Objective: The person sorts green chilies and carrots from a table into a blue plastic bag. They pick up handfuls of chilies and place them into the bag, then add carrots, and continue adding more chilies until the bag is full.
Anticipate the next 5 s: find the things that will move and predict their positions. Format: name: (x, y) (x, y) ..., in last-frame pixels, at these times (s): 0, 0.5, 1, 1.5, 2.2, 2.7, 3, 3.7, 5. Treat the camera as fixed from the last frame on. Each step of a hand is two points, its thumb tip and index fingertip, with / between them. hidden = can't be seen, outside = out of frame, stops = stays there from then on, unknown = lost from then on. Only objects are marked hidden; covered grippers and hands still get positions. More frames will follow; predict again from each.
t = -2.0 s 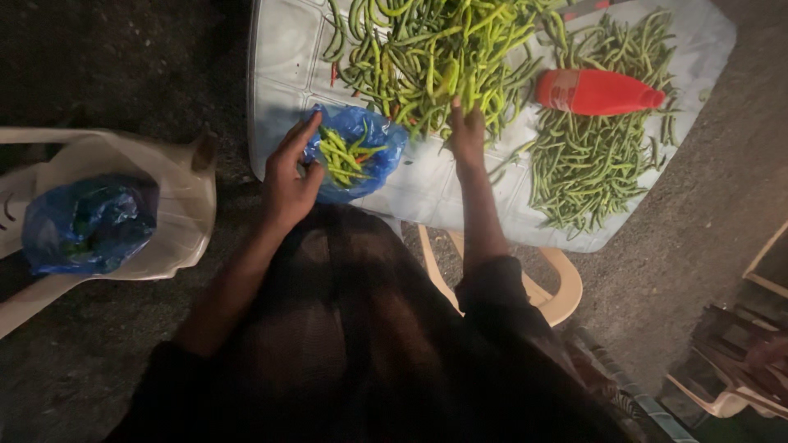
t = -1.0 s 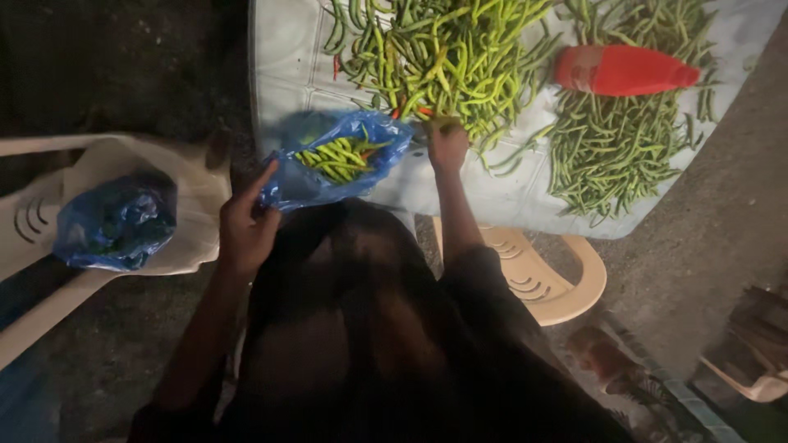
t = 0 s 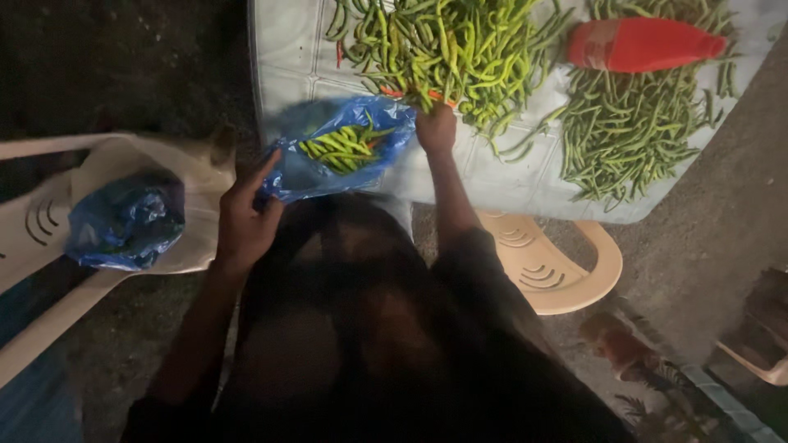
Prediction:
blue plastic bag with chilies: (339, 148) (351, 134) (323, 147) (329, 141) (327, 150) (333, 154) (333, 151) (352, 135) (355, 134)
handful of green chilies: (426, 98) (329, 142) hidden hidden hidden hidden hidden hidden hidden
handful of green chilies: hidden hidden (418, 121) (441, 103) (313, 149) hidden hidden hidden hidden
handful of green chilies: hidden hidden hidden hidden hidden hidden (418, 73) (398, 73) (446, 89)
left hand: (281, 194)/(277, 151) (305, 171)/(287, 118) (237, 203)/(252, 171) (258, 190)/(273, 158) (269, 183)/(255, 126) (250, 200)/(263, 168) (255, 196)/(267, 157) (309, 154)/(303, 85) (313, 155)/(310, 90)
right hand: (410, 93)/(418, 94) (349, 153)/(351, 126) (418, 124)/(426, 107) (439, 104)/(447, 94) (311, 187)/(301, 155) (439, 99)/(449, 88) (416, 72)/(420, 58) (376, 65)/(392, 54) (414, 96)/(408, 98)

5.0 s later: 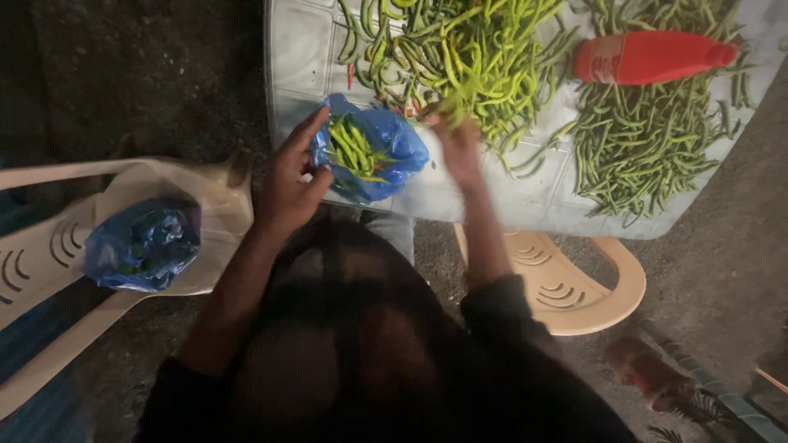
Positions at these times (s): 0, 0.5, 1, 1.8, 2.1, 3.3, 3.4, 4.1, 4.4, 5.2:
blue plastic bag with chilies: (367, 150) (382, 168) (391, 166) (413, 163) (413, 164) (406, 165) (407, 166) (405, 166) (398, 161) (394, 171)
handful of green chilies: hidden hidden (565, 93) (541, 91) (542, 107) (507, 98) (508, 100) (480, 69) (490, 81) (545, 117)
left hand: (326, 172)/(324, 109) (331, 188)/(343, 130) (348, 181)/(355, 124) (383, 163)/(391, 110) (387, 163)/(397, 109) (378, 166)/(386, 115) (378, 167)/(388, 116) (376, 168)/(385, 116) (364, 170)/(371, 117) (357, 170)/(369, 119)
right hand: (424, 114)/(418, 116) (432, 157)/(425, 152) (556, 76)/(555, 67) (530, 80)/(531, 86) (560, 86)/(548, 81) (492, 86)/(507, 78) (476, 83)/(495, 86) (441, 71)/(474, 69) (472, 84)/(485, 84) (554, 94)/(532, 100)

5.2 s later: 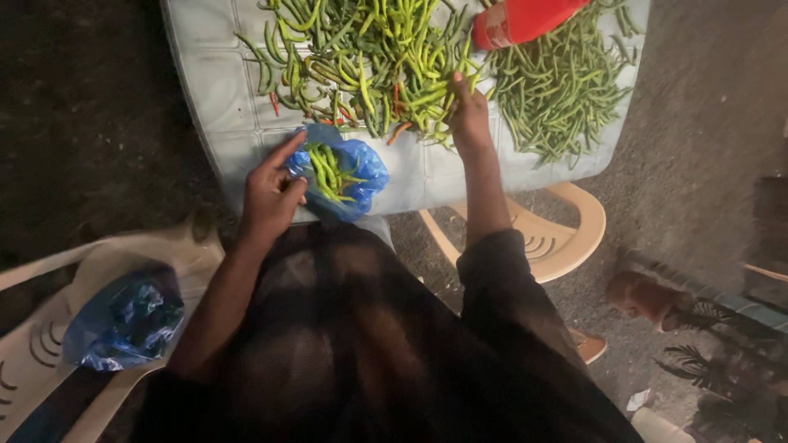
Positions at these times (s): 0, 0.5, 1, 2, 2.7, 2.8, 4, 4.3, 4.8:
blue plastic bag with chilies: (339, 174) (331, 173) (312, 168) (335, 178) (316, 177) stops
handful of green chilies: (458, 89) (428, 123) (298, 179) (324, 185) hidden hidden hidden hidden hidden
handful of green chilies: hidden hidden hidden hidden (369, 102) (364, 84) (425, 131) (448, 115) (440, 142)
left hand: (305, 182)/(301, 133) (298, 186)/(291, 131) (276, 200)/(265, 144) (298, 220)/(300, 169) (273, 234)/(277, 184) (275, 238)/(276, 188) (291, 214)/(294, 168) (300, 214)/(304, 171) (301, 212)/(304, 168)
right hand: (458, 67)/(443, 77) (453, 93)/(432, 89) (292, 172)/(283, 167) (318, 191)/(320, 171) (361, 96)/(371, 92) (356, 86)/(365, 79) (414, 128)/(423, 122) (438, 109)/(445, 116) (431, 142)/(442, 133)

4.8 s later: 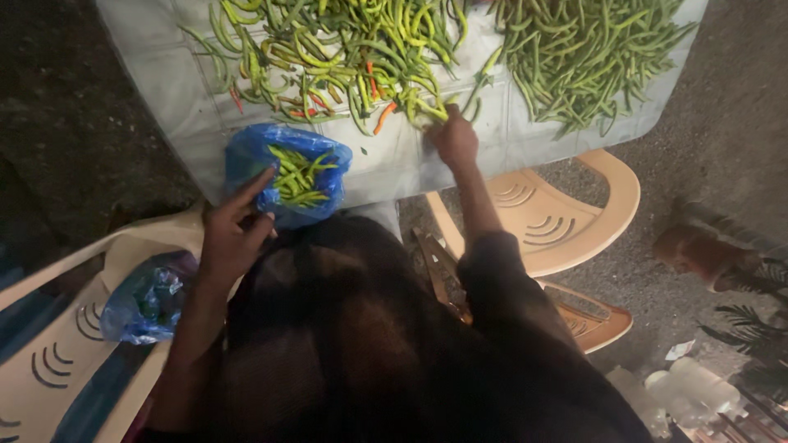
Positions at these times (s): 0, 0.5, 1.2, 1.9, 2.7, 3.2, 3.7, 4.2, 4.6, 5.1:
blue plastic bag with chilies: (288, 174) (289, 173) (290, 173) (270, 172) (294, 179) (299, 174) (298, 167) (296, 166) (282, 170) (294, 164)
handful of green chilies: (441, 113) (466, 103) (422, 102) (259, 162) hidden hidden hidden hidden hidden hidden
light green chili: (491, 59) (491, 59) (491, 59) (491, 59) (491, 59) (491, 59) (468, 34) (473, 58) hidden hidden
left hand: (272, 218)/(271, 171) (273, 216)/(272, 170) (266, 214)/(262, 167) (235, 217)/(195, 161) (238, 231)/(224, 185) (247, 214)/(233, 171) (250, 197)/(231, 157) (253, 187)/(233, 150) (234, 199)/(207, 155) (247, 193)/(221, 151)
right hand: (430, 114)/(443, 102) (452, 104)/(462, 111) (420, 106)/(440, 98) (245, 173)/(236, 146) (423, 137)/(428, 128) (501, 55)/(503, 52) (461, 18)/(473, 15) (454, 70)/(455, 61) (343, 158)/(330, 150) (431, 60)/(439, 41)

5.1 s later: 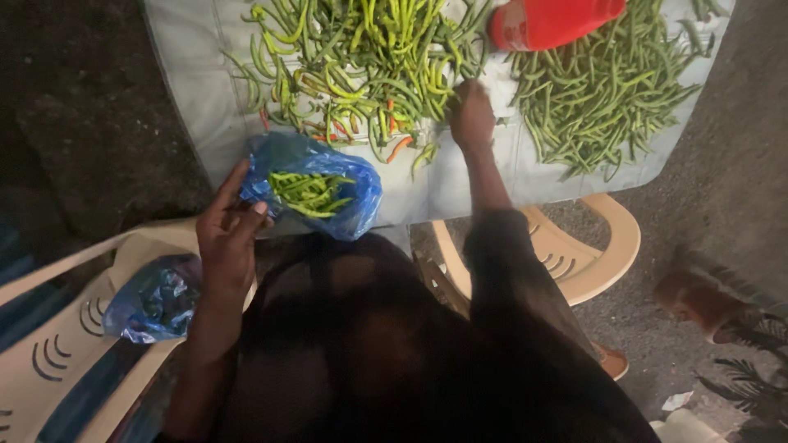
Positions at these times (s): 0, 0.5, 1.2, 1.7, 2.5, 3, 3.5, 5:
handful of green chilies: hidden (455, 71) (478, 65) (444, 81) (465, 108) (465, 108) (489, 129) (296, 207)
right hand: (449, 97)/(458, 80) (439, 76)/(457, 70) (462, 64)/(461, 57) (431, 83)/(447, 77) (449, 95)/(451, 111) (450, 98)/(456, 104) (484, 137)/(495, 137) (291, 217)/(275, 193)

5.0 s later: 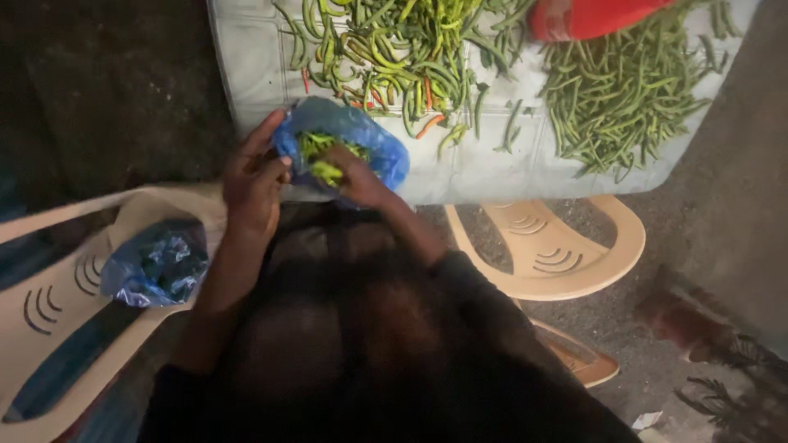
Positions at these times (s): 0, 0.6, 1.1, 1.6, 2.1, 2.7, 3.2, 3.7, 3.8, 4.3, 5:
blue plastic bag with chilies: (340, 148) (353, 158) (361, 156) (362, 154) (369, 157) (369, 155) (370, 155) (368, 155) (370, 154) (370, 155) (358, 154)
handful of green chilies: hidden hidden (454, 126) (466, 121) (429, 94) (447, 94) (455, 95) (446, 107) (439, 107) (454, 102) (355, 163)
left hand: (291, 163)/(279, 118) (313, 194)/(311, 172) (330, 196)/(316, 166) (324, 184)/(318, 156) (348, 176)/(339, 147) (346, 176)/(336, 148) (348, 173)/(340, 145) (347, 175)/(338, 149) (348, 173)/(339, 145) (339, 158)/(332, 130) (335, 150)/(324, 105)
right hand: (320, 180)/(308, 153) (414, 203)/(407, 205) (449, 121)/(450, 131) (457, 113)/(462, 130) (407, 89)/(419, 84) (430, 82)/(445, 76) (436, 91)/(450, 86) (434, 104)/(448, 93) (424, 108)/(441, 95) (433, 102)/(447, 89) (381, 171)/(371, 151)

